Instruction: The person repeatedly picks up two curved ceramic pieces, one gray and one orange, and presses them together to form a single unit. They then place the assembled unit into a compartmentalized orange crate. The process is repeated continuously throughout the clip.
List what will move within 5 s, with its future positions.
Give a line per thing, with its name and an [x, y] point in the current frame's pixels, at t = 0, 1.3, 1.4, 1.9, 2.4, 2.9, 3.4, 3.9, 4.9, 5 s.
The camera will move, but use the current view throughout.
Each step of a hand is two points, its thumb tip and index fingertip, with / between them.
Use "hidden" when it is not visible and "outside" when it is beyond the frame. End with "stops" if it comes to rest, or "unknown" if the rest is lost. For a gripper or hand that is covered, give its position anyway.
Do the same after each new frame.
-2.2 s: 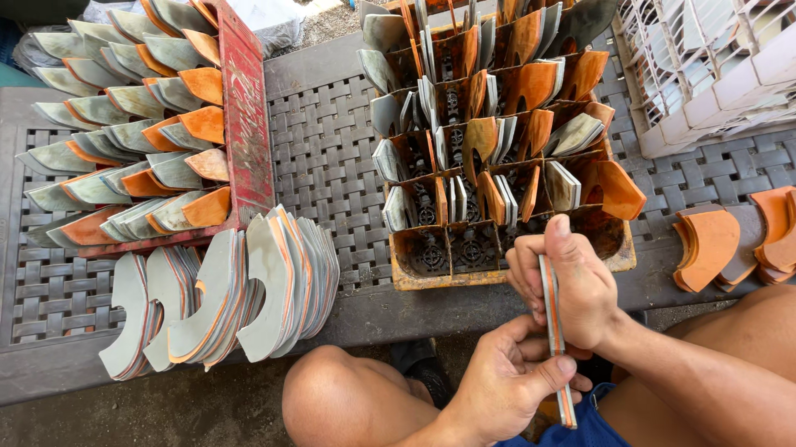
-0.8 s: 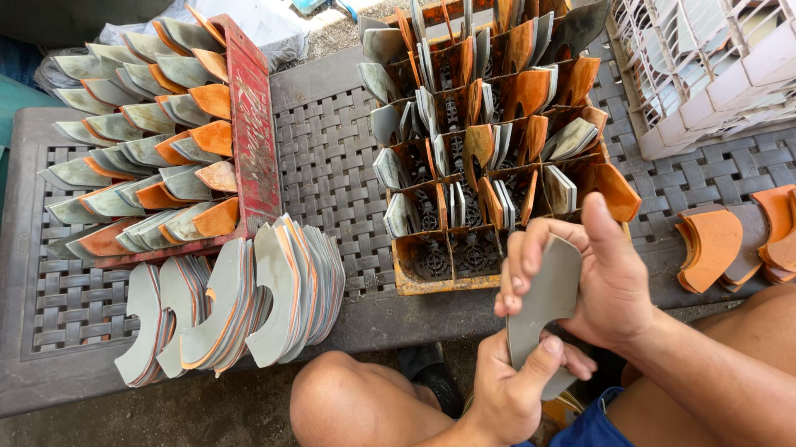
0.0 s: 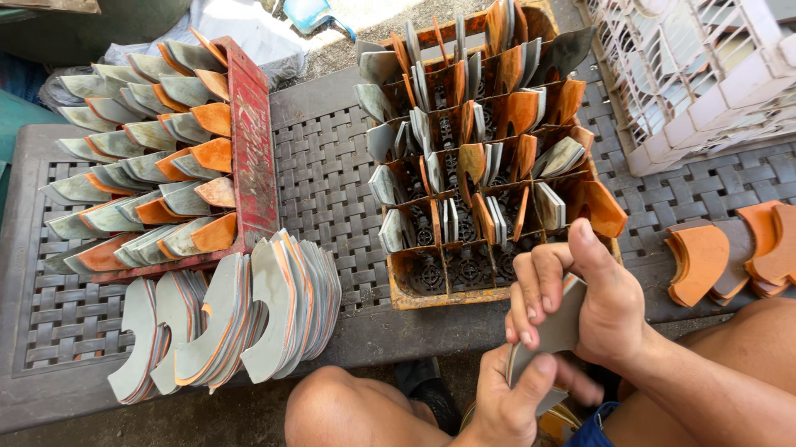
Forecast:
gray and orange layered curved stack: [550, 338] [661, 231] outside hidden hidden hidden hidden hidden hidden hidden
orange curved piece: [599, 206] [599, 206] [599, 206] [599, 206] [599, 206] [591, 211] [672, 186] [597, 198] outside outside
gray curved piece: hidden hidden hidden hidden hidden hidden hidden [539, 189] [674, 187] [668, 225]
left hand: [546, 352]/[554, 375] [478, 351]/[563, 386] [516, 372]/[566, 381] [364, 435]/[386, 374] [363, 356]/[377, 326] [435, 330]/[435, 313] [467, 310]/[454, 302] [496, 342]/[482, 318] [564, 296]/[550, 250] [599, 294]/[580, 231]
right hand: [598, 217]/[568, 302] [726, 224]/[714, 214] outside unknown

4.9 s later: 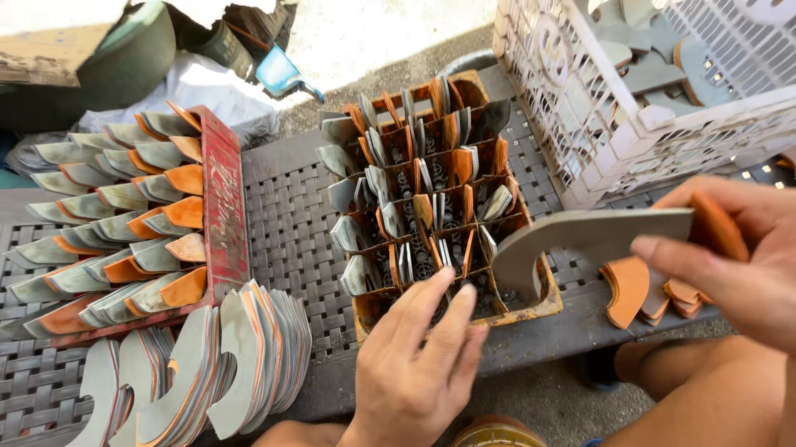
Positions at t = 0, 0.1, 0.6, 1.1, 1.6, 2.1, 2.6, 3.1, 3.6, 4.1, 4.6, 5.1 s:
orange curved piece: [719, 227] [682, 247] [578, 268] [493, 298] [489, 307] [481, 310] [491, 301] [496, 303] [492, 303] [485, 301] [479, 294] [497, 306]
gray curved piece: [578, 236] [567, 268] [489, 282] [484, 298] [482, 307] [481, 311] [488, 303] [492, 306] [489, 305] [484, 303] [477, 296] [491, 306]
left hand: [487, 329]/[469, 292] [512, 327]/[488, 276] [485, 303]/[479, 274] [483, 314]/[486, 290] [482, 318]/[485, 294] [483, 314]/[490, 307] [496, 331]/[497, 301] [495, 328]/[497, 303] [501, 329]/[505, 304] [500, 331]/[503, 311] [494, 326]/[494, 299] [502, 336]/[494, 312]
right hand: [631, 242]/[634, 229] [618, 271]/[621, 260] [567, 219]/[539, 187] [496, 267]/[472, 235] [487, 276]/[466, 245] [482, 287]/[468, 217] [489, 311]/[472, 206] [487, 308]/[472, 203] [491, 294]/[478, 191] [482, 295]/[476, 218] [482, 293]/[475, 196] [495, 267]/[476, 255]

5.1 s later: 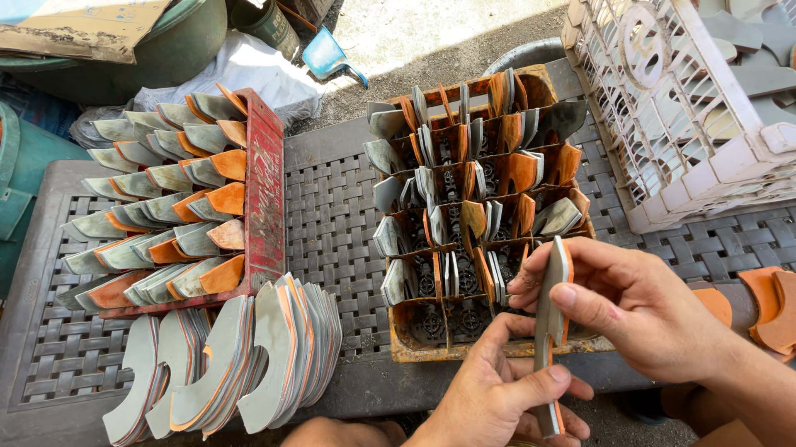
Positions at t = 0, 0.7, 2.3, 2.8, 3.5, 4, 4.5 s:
orange curved piece: [558, 335] [546, 342] [665, 355] [550, 321] [479, 310] [547, 335] [555, 346]
gray curved piece: [549, 333] [543, 342] [642, 359] [544, 327] [467, 304] [534, 330] [545, 343]
stained gray curved piece: hidden hidden [537, 264] [537, 264] [568, 261] [587, 339] [564, 343]
left hand: [562, 370]/[547, 336] [548, 341]/[552, 319] outside/[609, 425] [501, 344]/[510, 330] [468, 317]/[472, 294] [539, 354]/[533, 314] [552, 363]/[541, 325]
right hand: [560, 292]/[536, 275] [538, 282]/[520, 286] [676, 243]/[629, 327] [626, 223]/[640, 216] [589, 289]/[562, 238] [611, 333]/[582, 270] [559, 333]/[530, 289]

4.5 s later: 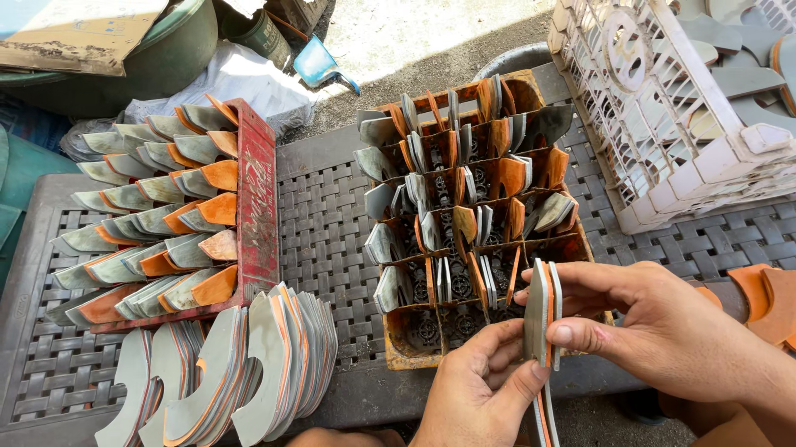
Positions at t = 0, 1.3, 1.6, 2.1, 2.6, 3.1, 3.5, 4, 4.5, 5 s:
orange curved piece: [547, 348] [569, 355] [554, 350] [559, 352] [567, 349] [588, 369] [624, 370] [599, 372] [594, 358] [524, 335]
gray curved piece: [537, 345] [562, 355] [546, 350] [550, 352] [561, 349] [581, 368] [607, 369] [592, 372] [583, 357] [517, 334]
stained gray curved piece: [555, 345] [575, 356] [560, 350] [566, 353] [573, 349] [595, 370] [634, 373] [608, 374] [604, 359] [538, 336]
left hand: [544, 365]/[534, 327] [567, 390]/[563, 349] [559, 378]/[553, 339] [564, 381]/[564, 355] [581, 392]/[577, 362] [604, 408]/[603, 383] [608, 423]/[621, 397] [614, 421]/[618, 403] [531, 334]/[591, 368] [525, 349]/[545, 354]
right hand: [549, 335]/[521, 292] [574, 379]/[547, 262] [567, 390]/[527, 225] [544, 332]/[521, 304] [546, 312]/[530, 289] [599, 233]/[582, 312] [666, 216]/[617, 310] [614, 240]/[597, 317] [636, 238]/[590, 317] [559, 378]/[527, 335]

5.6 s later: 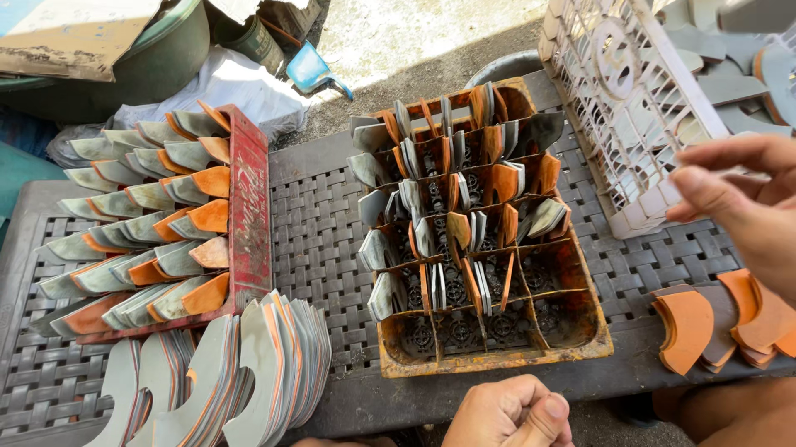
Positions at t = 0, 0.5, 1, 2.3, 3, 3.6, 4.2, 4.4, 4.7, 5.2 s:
gray curved piece: [483, 286] [483, 286] [492, 296] [488, 333] [479, 315] [529, 340] [532, 340] stops
orange curved piece: [506, 282] [506, 282] [506, 282] [506, 282] [569, 291] [552, 337] [547, 342] stops
left hand: [561, 394]/[556, 431] [446, 346]/[452, 387] [467, 356]/[448, 363] [503, 351]/[484, 303] [475, 338]/[468, 301] [535, 368]/[522, 333] [545, 375]/[526, 336] [544, 375]/[525, 338] [544, 376]/[530, 341] [540, 371]/[536, 350]
right hand: [704, 166]/[694, 159] [504, 335]/[494, 276] [503, 329]/[497, 285] [537, 372]/[526, 279] [601, 307]/[581, 241] [567, 319]/[547, 273] [553, 325]/[535, 280] [553, 324]/[535, 281] [554, 319]/[536, 281] [553, 315]/[534, 283]

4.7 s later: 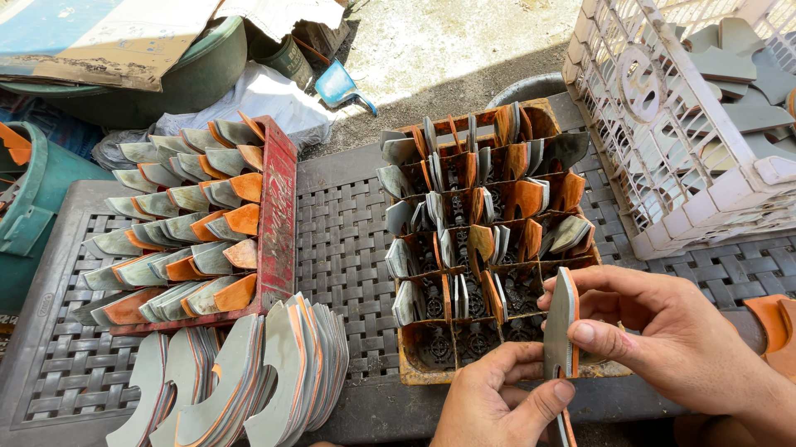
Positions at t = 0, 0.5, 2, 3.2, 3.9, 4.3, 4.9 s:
gray curved piece: [557, 350] [558, 351] [560, 356] [583, 370] [583, 359] [563, 360] [577, 364]
orange curved piece: [571, 353] [571, 354] [571, 357] [592, 370] [591, 359] [573, 360] [583, 371]
left hand: [567, 383]/[551, 350] [563, 378]/[557, 359] [577, 393]/[573, 380] [583, 405]/[594, 404] [582, 411]/[594, 399] [572, 400]/[571, 376] [584, 406]/[569, 380]
right hand: [578, 328]/[560, 291] [577, 324]/[558, 292] [557, 338]/[531, 305] [571, 369]/[584, 307] [602, 380]/[565, 244] [559, 351]/[526, 313] [600, 270]/[570, 317]

